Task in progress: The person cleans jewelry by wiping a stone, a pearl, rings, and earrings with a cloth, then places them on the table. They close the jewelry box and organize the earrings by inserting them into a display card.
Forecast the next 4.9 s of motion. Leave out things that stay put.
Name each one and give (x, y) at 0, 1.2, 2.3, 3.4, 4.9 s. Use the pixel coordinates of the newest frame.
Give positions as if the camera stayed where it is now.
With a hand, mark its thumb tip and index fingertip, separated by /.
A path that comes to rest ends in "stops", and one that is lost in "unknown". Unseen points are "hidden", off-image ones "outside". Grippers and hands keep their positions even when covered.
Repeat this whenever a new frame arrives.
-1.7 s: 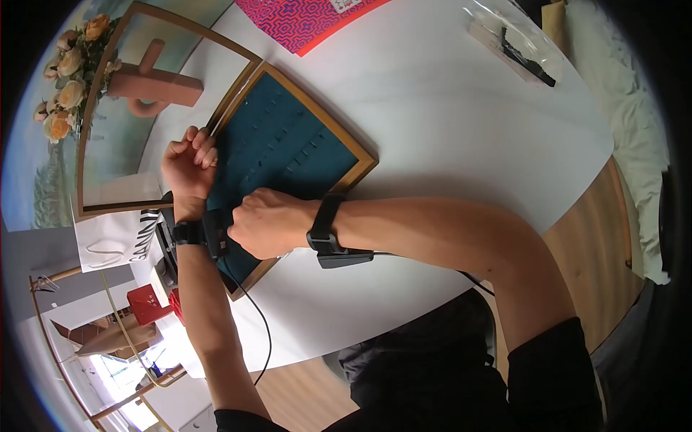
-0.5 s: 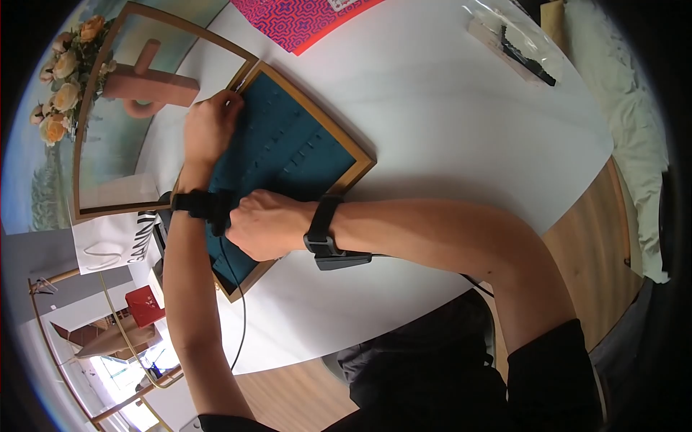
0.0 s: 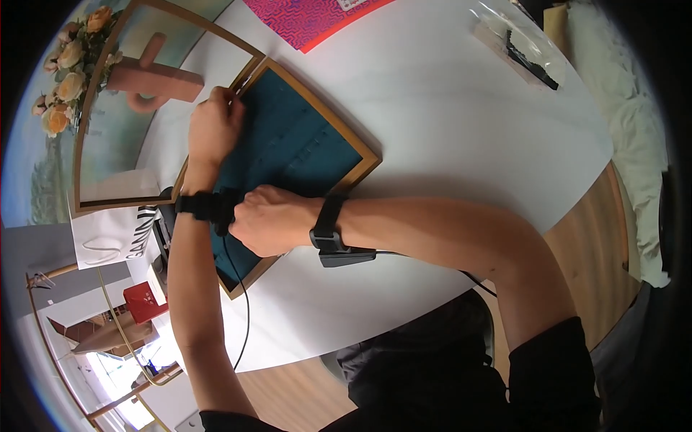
white cleaning cloth: hidden (226, 212) (247, 250) (248, 259) (239, 257)
left hand: (240, 99)/(232, 99) (214, 248)/(207, 232) (227, 230)/(242, 223) (228, 230)/(246, 221) (223, 227)/(243, 218)
right hand: (252, 233)/(262, 232) (227, 213)/(220, 209) (244, 247)/(235, 247) (244, 257)/(235, 259) (239, 251)/(230, 255)

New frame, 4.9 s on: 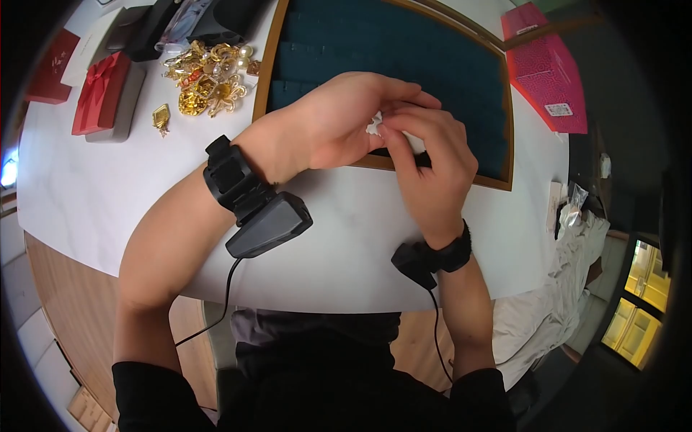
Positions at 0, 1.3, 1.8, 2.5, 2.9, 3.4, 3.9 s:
white cleaning cloth: (398, 133) (419, 126) (430, 146) (456, 144) (451, 140) (453, 144) (453, 149)
left hand: (411, 86)/(437, 111) (415, 86)/(440, 106) (410, 81)/(437, 106) (411, 107)/(437, 113) (200, 10)/outside (223, 17)/(246, 4) (257, 27)/(278, 24)
right hand: (397, 127)/(399, 121) (410, 115)/(414, 109) (421, 131)/(433, 126) (451, 136)/(464, 137) (445, 127)/(454, 125) (448, 129)/(457, 131) (448, 131)/(458, 135)

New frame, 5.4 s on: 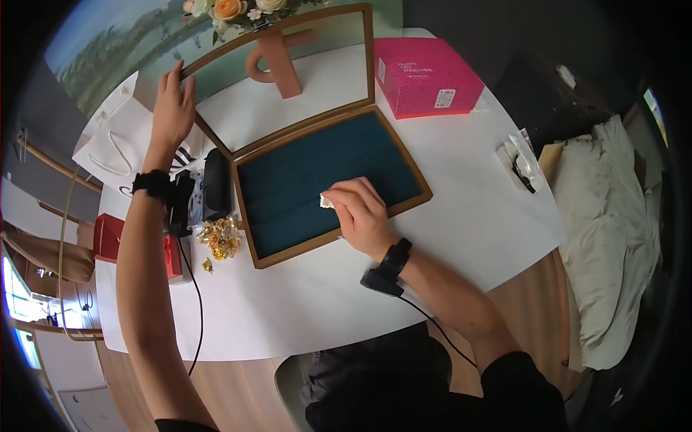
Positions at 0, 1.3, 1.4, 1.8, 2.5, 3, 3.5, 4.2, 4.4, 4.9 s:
wooden jewelry box with glass lid: (322, 178) (330, 174) (331, 174) (333, 152) (320, 130) stops
left hand: (191, 77)/(182, 60) (291, 251)/(287, 229) (304, 244)/(307, 210) (309, 213)/(307, 180) (296, 175)/(291, 146) (297, 169)/(292, 140) (289, 177)/(288, 145) (313, 230)/(316, 205) stops
right hand: (336, 198)/(330, 192) (323, 256)/(317, 258) (320, 258)/(321, 261) (327, 241)/(325, 239) (479, 84)/(495, 91) (479, 92)/(483, 91) (477, 102)/(484, 98) (477, 93)/(483, 96) stops

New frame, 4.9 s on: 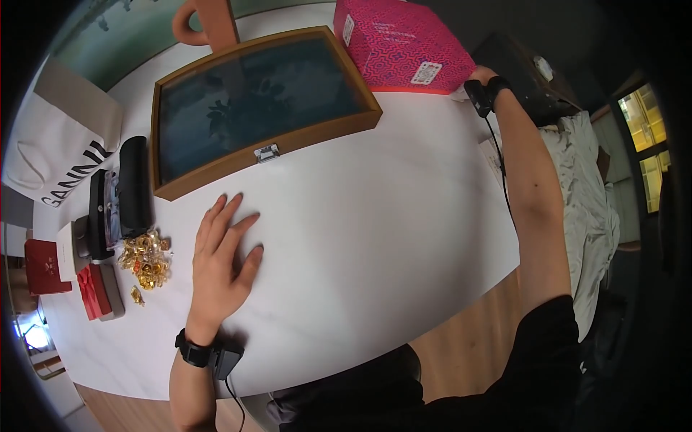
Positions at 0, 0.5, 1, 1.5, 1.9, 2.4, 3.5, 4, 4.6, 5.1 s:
white cleaning cloth: hidden hidden hidden hidden hidden hidden hidden (357, 175) (298, 227) (276, 244)
large white earring display card: hidden (507, 42) (274, 237) (287, 189) (229, 229) (217, 213) (202, 207) (198, 204) (207, 223) (211, 231)
small white earring card: hidden hidden hidden hidden (275, 214) (275, 194) (295, 168) (364, 153) (354, 170) (354, 170)
white foam pad: hidden hidden (284, 214) (255, 186) (225, 209) (227, 219) (227, 254) stops
left hand: (249, 251)/(254, 221) (242, 258)/(246, 235) (214, 245)/(213, 215) (228, 252)/(213, 219) (231, 253)/(217, 216) (211, 235)/(205, 219) (192, 227)/(190, 218) (192, 228)/(190, 225) (186, 233)/(186, 221) (200, 235)/(177, 200)
right hand: (459, 75)/(461, 77) (517, 39)/(526, 41) (287, 221)/(300, 184) (276, 186)/(297, 174) (261, 205)/(281, 195) (277, 170)/(290, 163) (312, 151)/(318, 157) (362, 146)/(342, 152) (285, 220)/(262, 192) (260, 257)/(256, 226)

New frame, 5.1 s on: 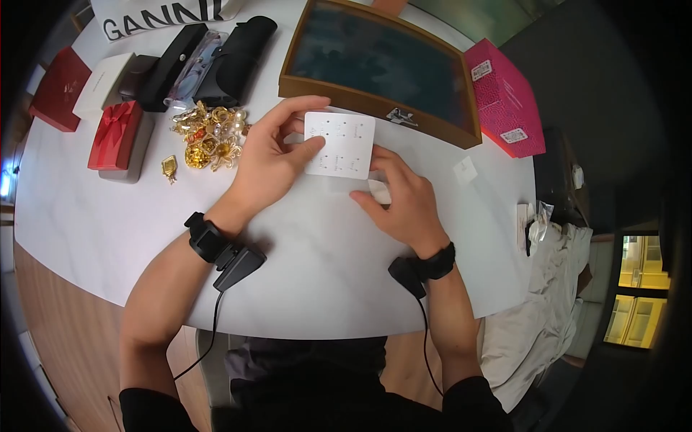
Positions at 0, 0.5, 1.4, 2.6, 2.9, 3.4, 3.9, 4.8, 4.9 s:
white cleaning cloth: (379, 191) (401, 181) (384, 195) (402, 173) (403, 174) (404, 177) (401, 190) (389, 186) (389, 186)
large white earring display card: (338, 145) (330, 161) (364, 157) (365, 153) (367, 152) (373, 146) (355, 162) (352, 152) (353, 153)
white foam pad: (344, 183) (369, 164) hidden hidden hidden hidden (356, 151) stops
left hand: (320, 142)/(325, 98) (329, 142)/(334, 124) (339, 166)/(351, 141) (335, 169)/(352, 129) (328, 164)/(350, 124) (332, 163)/(351, 131) (324, 144)/(337, 128) (334, 170)/(350, 127) (336, 172)/(352, 130)
right hand: (355, 196)/(368, 167) (373, 174)/(379, 164) (390, 170)/(377, 169) (390, 166)/(386, 147) (391, 165)/(386, 150) (391, 165)/(387, 156) (391, 180)/(384, 166) (371, 177)/(379, 162) (369, 177)/(378, 162)

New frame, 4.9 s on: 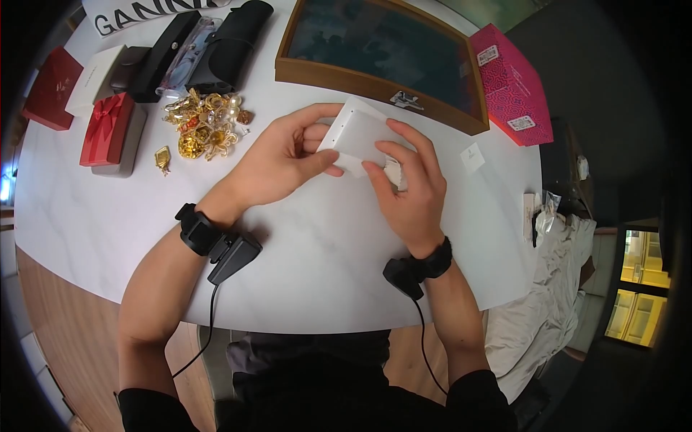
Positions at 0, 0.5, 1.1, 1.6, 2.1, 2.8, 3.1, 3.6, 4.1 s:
white cleaning cloth: (394, 173) (393, 171) (391, 170) (382, 175) (393, 176) (407, 176) (407, 176) hidden hidden
large white earring display card: (355, 137) (356, 140) (363, 139) (347, 138) (351, 136) (353, 135) (354, 135) (351, 139) (366, 151)
left hand: (336, 158)/(353, 113) (338, 162)/(355, 120) (343, 170)/(357, 135) (335, 147)/(342, 134) (326, 133)/(336, 124) (328, 134)/(338, 125) (329, 133)/(340, 125) (329, 135)/(338, 130) (325, 140)/(337, 135)
right hand: (372, 163)/(382, 147) (370, 163)/(382, 147) (369, 164)/(381, 148) (362, 169)/(366, 149) (396, 159)/(382, 139) (388, 158)/(394, 151) (386, 157)/(393, 150) (398, 159)/(393, 141) (396, 165)/(393, 151)

